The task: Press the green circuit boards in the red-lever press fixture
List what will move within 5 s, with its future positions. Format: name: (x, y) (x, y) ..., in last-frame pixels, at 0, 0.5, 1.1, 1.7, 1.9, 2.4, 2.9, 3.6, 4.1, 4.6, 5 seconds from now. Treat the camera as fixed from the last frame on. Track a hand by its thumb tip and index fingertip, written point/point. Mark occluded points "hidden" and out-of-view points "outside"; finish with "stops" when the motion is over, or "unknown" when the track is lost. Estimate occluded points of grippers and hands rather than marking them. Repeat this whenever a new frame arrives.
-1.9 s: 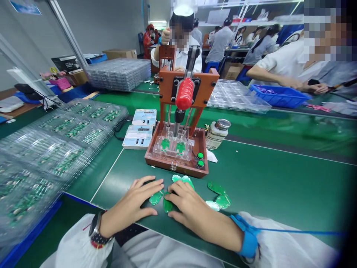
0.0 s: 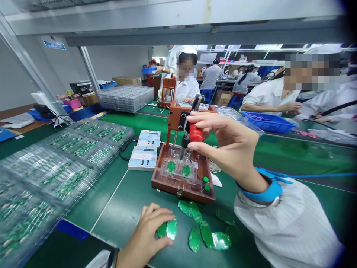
red-handled press lever: (196, 131) (196, 132) (204, 79) stops
green oval circuit board: (171, 166) (171, 166) (171, 166) (172, 167) (172, 166) (178, 170) (213, 165) (269, 156) hidden hidden hidden
green oval circuit board: (162, 229) (161, 229) (160, 228) (161, 227) (160, 223) (158, 176) (181, 171) (177, 168) (174, 167) stops
green oval circuit board: (172, 229) (172, 228) (170, 226) (170, 223) (168, 218) (161, 173) (185, 171) stops
left hand: (173, 243)/(176, 220) (173, 246)/(176, 221) (167, 237)/(174, 217) (165, 233)/(173, 212) (165, 224)/(167, 204) (162, 179)/(163, 167) (184, 175)/(188, 163) (177, 172)/(178, 160) (172, 170)/(176, 163) (172, 171)/(176, 158) (172, 170)/(174, 155)
right hand: (187, 145)/(196, 130) (187, 149)/(189, 131) (211, 133)/(206, 134) (175, 172)/(169, 165) (169, 171)/(164, 163) (176, 179)/(171, 171) (260, 140)/(258, 136) (184, 176)/(181, 168) (183, 176)/(182, 168) (185, 177)/(183, 168) (230, 121)/(222, 119)

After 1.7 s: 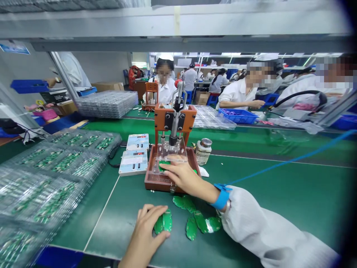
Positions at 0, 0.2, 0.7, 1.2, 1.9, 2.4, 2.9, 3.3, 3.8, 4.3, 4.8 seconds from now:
red-handled press lever: (181, 84) (181, 84) (181, 84) (181, 84) (181, 84) (181, 84) (181, 84) (181, 84) (179, 81) (180, 81) (190, 117)
green oval circuit board: (163, 166) (163, 165) (170, 167) (199, 157) (240, 144) hidden hidden hidden hidden hidden hidden
green oval circuit board: (159, 224) (157, 219) (144, 176) (168, 168) (164, 166) stops
green oval circuit board: (167, 220) (165, 216) (153, 173) (176, 168) stops
left hand: (165, 232)/(170, 210) (163, 223)/(163, 202) (155, 179)/(155, 167) (175, 172)/(178, 161) (168, 171)/(168, 159) (163, 169)/(166, 162) (164, 170)/(166, 157) (164, 169)/(164, 155) (181, 178)/(181, 167) (180, 183)/(181, 167) (150, 190)/(159, 187)
right hand: (167, 171)/(160, 165) (161, 171)/(156, 164) (169, 177)/(162, 170) (234, 131)/(232, 128) (176, 173)/(172, 165) (175, 173)/(173, 166) (176, 174)/(174, 166) (207, 117)/(200, 116) (170, 73)/(169, 83) (174, 76)/(176, 82) (178, 112)/(153, 110)

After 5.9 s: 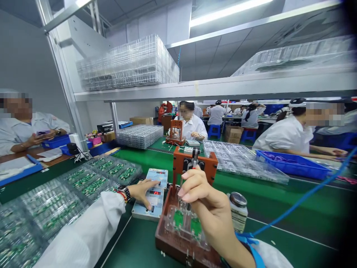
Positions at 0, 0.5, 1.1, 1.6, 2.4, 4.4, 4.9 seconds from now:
red-handled press lever: (196, 174) (192, 173) (193, 185) (191, 185) (190, 184) (189, 182) (190, 181)
left hand: (150, 214)/(159, 183) (149, 214)/(159, 184) (131, 187)/(136, 178) (102, 181)/(106, 181) (105, 182)/(106, 179) (100, 182)/(100, 180) (100, 186)/(101, 178)

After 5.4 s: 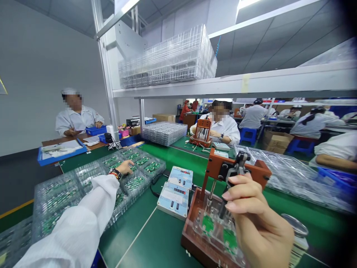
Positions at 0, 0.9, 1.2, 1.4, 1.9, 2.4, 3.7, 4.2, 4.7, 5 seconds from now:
red-handled press lever: (243, 191) (242, 191) (254, 127) (251, 140) stops
bunch of green circuit boards: (128, 168) (161, 209) outside outside outside outside outside outside hidden hidden
green oval circuit board: hidden hidden hidden hidden hidden outside outside outside (201, 232) (213, 227)
green oval circuit board: hidden hidden hidden hidden hidden hidden outside outside outside (225, 263)
left hand: (135, 167)/(134, 165) (161, 214)/(165, 206) outside outside outside outside outside outside (201, 240)/(202, 220) (212, 236)/(215, 221)
right hand: (229, 201)/(227, 214) (235, 188)/(222, 186) (252, 110)/(237, 111) (266, 148)/(261, 145) (224, 247)/(219, 232) (224, 243)/(217, 227) outside outside/(340, 238) unknown

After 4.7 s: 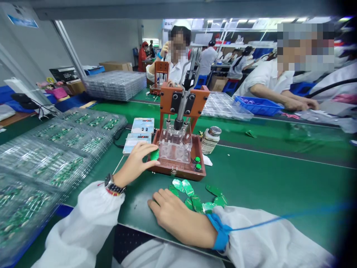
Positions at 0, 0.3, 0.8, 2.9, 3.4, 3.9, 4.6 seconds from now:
red-handled press lever: (196, 52) (196, 52) (196, 52) (186, 112) (185, 114) (184, 113) (181, 111)
green oval circuit board: (155, 155) (165, 150) stops
green oval circuit board: (171, 177) (174, 166) (178, 152) stops
left hand: (159, 162)/(160, 150) (169, 156)/(170, 147) (167, 155)/(171, 144) unknown

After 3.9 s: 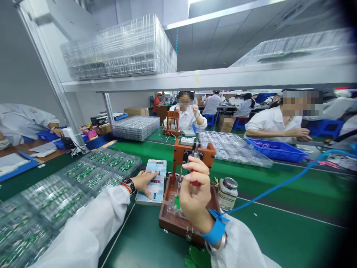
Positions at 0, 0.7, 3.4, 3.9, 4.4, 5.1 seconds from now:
red-handled press lever: (195, 179) (199, 179) hidden hidden (200, 175) (205, 160)
bunch of green circuit boards: hidden hidden (86, 166) (85, 175) (83, 174) (160, 257)

